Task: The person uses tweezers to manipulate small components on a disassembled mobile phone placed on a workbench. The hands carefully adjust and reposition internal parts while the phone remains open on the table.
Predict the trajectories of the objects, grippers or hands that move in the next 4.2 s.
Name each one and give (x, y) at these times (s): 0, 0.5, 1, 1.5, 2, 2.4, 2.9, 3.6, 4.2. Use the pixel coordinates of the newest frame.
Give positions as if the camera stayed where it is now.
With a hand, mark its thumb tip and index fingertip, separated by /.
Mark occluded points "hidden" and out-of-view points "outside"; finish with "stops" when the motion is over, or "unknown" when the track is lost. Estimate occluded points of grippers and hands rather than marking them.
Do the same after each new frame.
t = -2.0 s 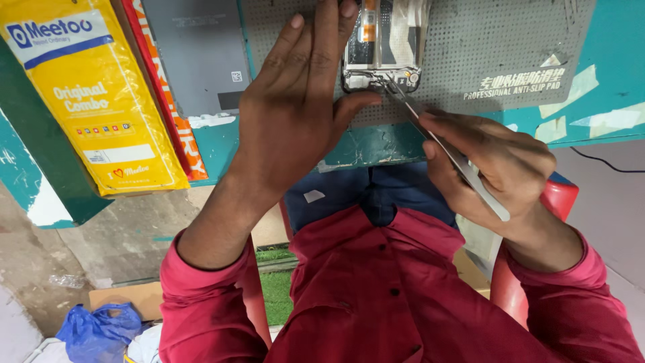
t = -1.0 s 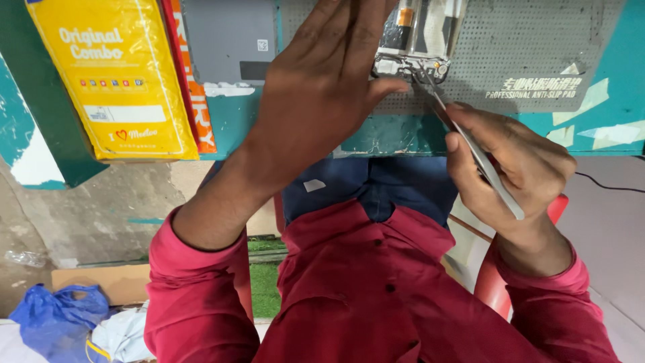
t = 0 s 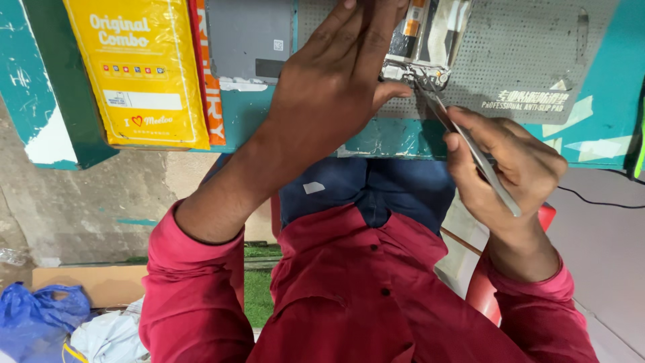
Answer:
metal tweezers: (474, 149) (478, 150) (483, 143) (487, 141) (486, 138) (558, 125) (612, 79) (595, 26) (595, 26)
opened mobile phone: (425, 32) (424, 32) (427, 34) (427, 32) (435, 25) (444, 15) (461, 9) (465, 8) outside
left hand: (394, 99)/(384, 3) (392, 100)/outside (396, 100)/outside (399, 101)/outside (406, 94)/outside (418, 92)/outside (433, 95)/outside (418, 81)/(425, 47) (416, 72)/(418, 44)
right hand: (448, 131)/(463, 109) (448, 128)/(462, 106) (455, 123)/(464, 102) (462, 118)/(468, 95) (463, 117)/(473, 91) (535, 103)/(546, 82) (607, 78)/(612, 51) (466, 108)/(494, 76) (462, 61)/(463, 46)

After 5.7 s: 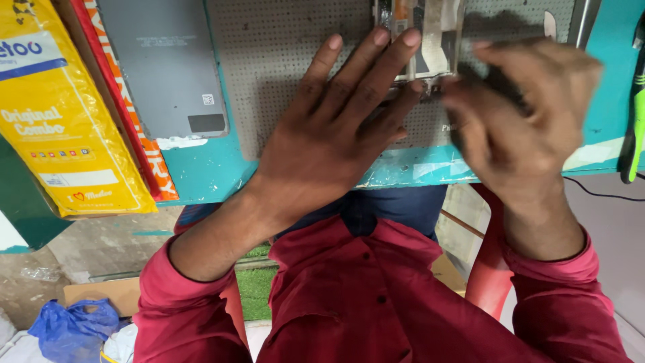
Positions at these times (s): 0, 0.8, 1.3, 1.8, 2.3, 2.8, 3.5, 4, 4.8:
metal tweezers: (584, 22) (606, 92) (562, 154) (592, 123) (616, 125) (562, 144) (499, 162) (495, 156) (489, 153)
opened mobile phone: (419, 32) (415, 25) (410, 35) (423, 65) (424, 74) (425, 84) (426, 6) (424, 3) (416, 9)
left hand: (399, 137)/(403, 88) (403, 141)/(408, 85) (395, 137)/(400, 92) (402, 148)/(413, 97) (400, 128)/(411, 103) (405, 131)/(425, 89) (405, 130)/(414, 81) (402, 125)/(407, 73) (399, 127)/(403, 72)
right hand: (452, 98)/(457, 93) (594, 88)/(617, 56) (552, 173)/(542, 118) (583, 111)/(573, 98) (563, 84)/(545, 98) (535, 126)/(526, 118) (467, 120)/(479, 122) (463, 113)/(471, 112) (452, 115)/(463, 109)

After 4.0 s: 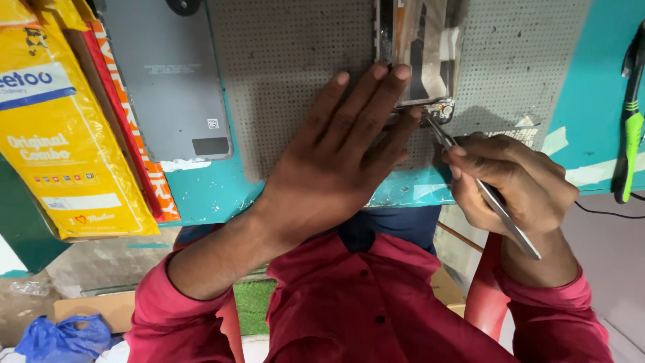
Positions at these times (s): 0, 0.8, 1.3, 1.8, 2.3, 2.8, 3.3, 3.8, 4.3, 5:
metal tweezers: (486, 190) (476, 186) (477, 186) (475, 187) (478, 188) (478, 188) (474, 189) stops
opened mobile phone: (418, 47) (409, 54) (409, 58) (409, 59) (406, 58) (408, 56) (410, 54) (409, 55) (410, 57) (408, 60)
left hand: (397, 157)/(402, 111) (395, 160)/(399, 109) (398, 160)/(397, 111) (390, 155)/(397, 113) (399, 164)/(398, 112) (394, 157)/(390, 114) (392, 148)/(378, 109) stops

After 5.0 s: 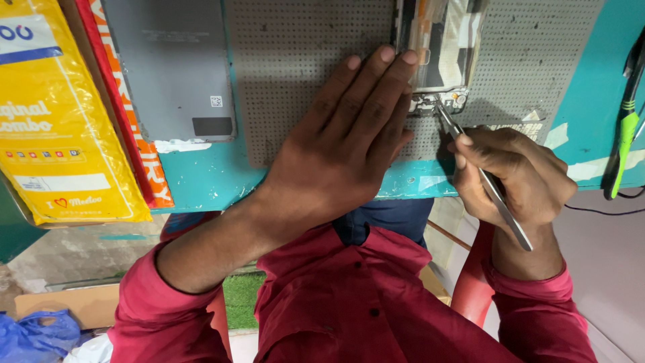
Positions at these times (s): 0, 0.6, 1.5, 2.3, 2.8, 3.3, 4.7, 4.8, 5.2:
metal tweezers: (486, 178) (482, 184) (476, 184) (527, 180) (605, 112) (534, 87) stops
opened mobile phone: (437, 40) (438, 41) (438, 44) (438, 40) (445, 52) (433, 34) stops
left hand: (404, 138)/(400, 90) (403, 136)/(400, 92) (403, 135)/(399, 91) (403, 133)/(396, 90) (403, 132)/(398, 92) (370, 147)/(375, 140) outside outside outside
right hand: (458, 139)/(472, 140) (458, 146)/(463, 144) (449, 144)/(453, 142) (499, 159)/(522, 153) (571, 96)/(603, 71) (559, 94)/(580, 57) (570, 81)/(549, 57) (565, 77)/(542, 61) (564, 78)/(537, 63)

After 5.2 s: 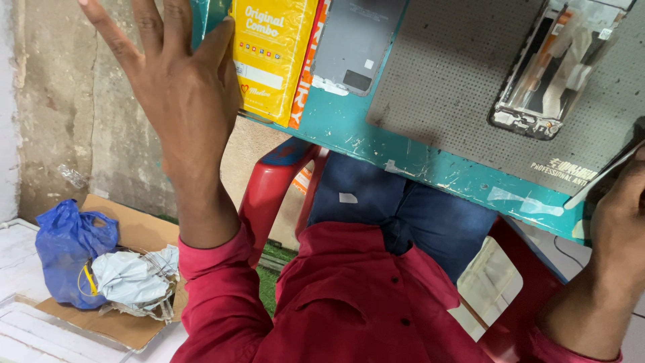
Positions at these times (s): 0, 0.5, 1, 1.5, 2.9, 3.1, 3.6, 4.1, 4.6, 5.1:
tiny phone component: hidden hidden hidden hidden (510, 203) (497, 193) (499, 189) (519, 174) stops
left hand: (214, 65)/(218, 38) (211, 59)/(209, 52) (205, 49)/(203, 41) (211, 55)/(211, 25) (475, 202)/(499, 190) (478, 200)/(497, 186) (474, 196)/(501, 184) (477, 156)/(507, 141) (512, 180)/(509, 157) (505, 169)/(515, 157)
right hand: (642, 152)/(619, 144) (644, 159)/(620, 156) (643, 151)/(625, 134) (643, 151)/(622, 136) (495, 215)/(517, 186) (492, 207)/(511, 189) (500, 196)/(511, 187) (529, 174)/(537, 172) (530, 177)/(549, 177) (521, 176)/(537, 179)

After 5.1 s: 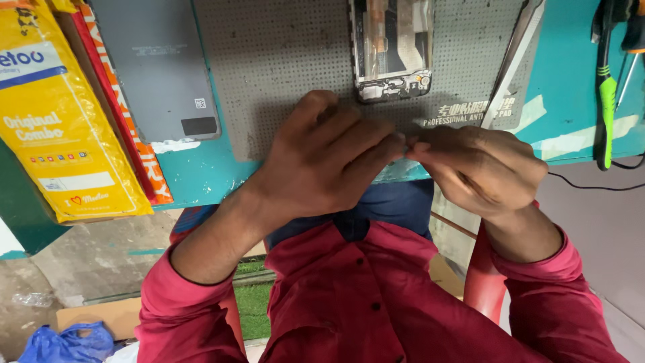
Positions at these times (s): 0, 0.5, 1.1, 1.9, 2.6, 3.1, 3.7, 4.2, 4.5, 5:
metal tweezers: (512, 63) (512, 63) (615, 76) (572, 84) (446, 166) (447, 162) (443, 161) (440, 169) (473, 161) (461, 166)
opened mobile phone: (391, 36) (391, 36) (391, 36) (391, 36) (381, 44) (378, 51) stops
left hand: (390, 148)/(392, 134) (380, 138)/(387, 134) (372, 117)/(364, 115) (356, 130)/(358, 123) (354, 141)/(342, 131) (352, 140)/(347, 131) (357, 142)/(350, 129) (357, 147)/(356, 135) (351, 148)/(347, 149) (353, 147)/(349, 148)
right hand: (415, 141)/(428, 143) (515, 95)/(488, 90) (621, 86)/(613, 67) (578, 86)/(566, 67) (409, 162)/(433, 131) (408, 158)/(435, 127) (403, 166)/(428, 134) (402, 176)/(427, 145) (441, 156)/(468, 133) (431, 153)/(451, 134)

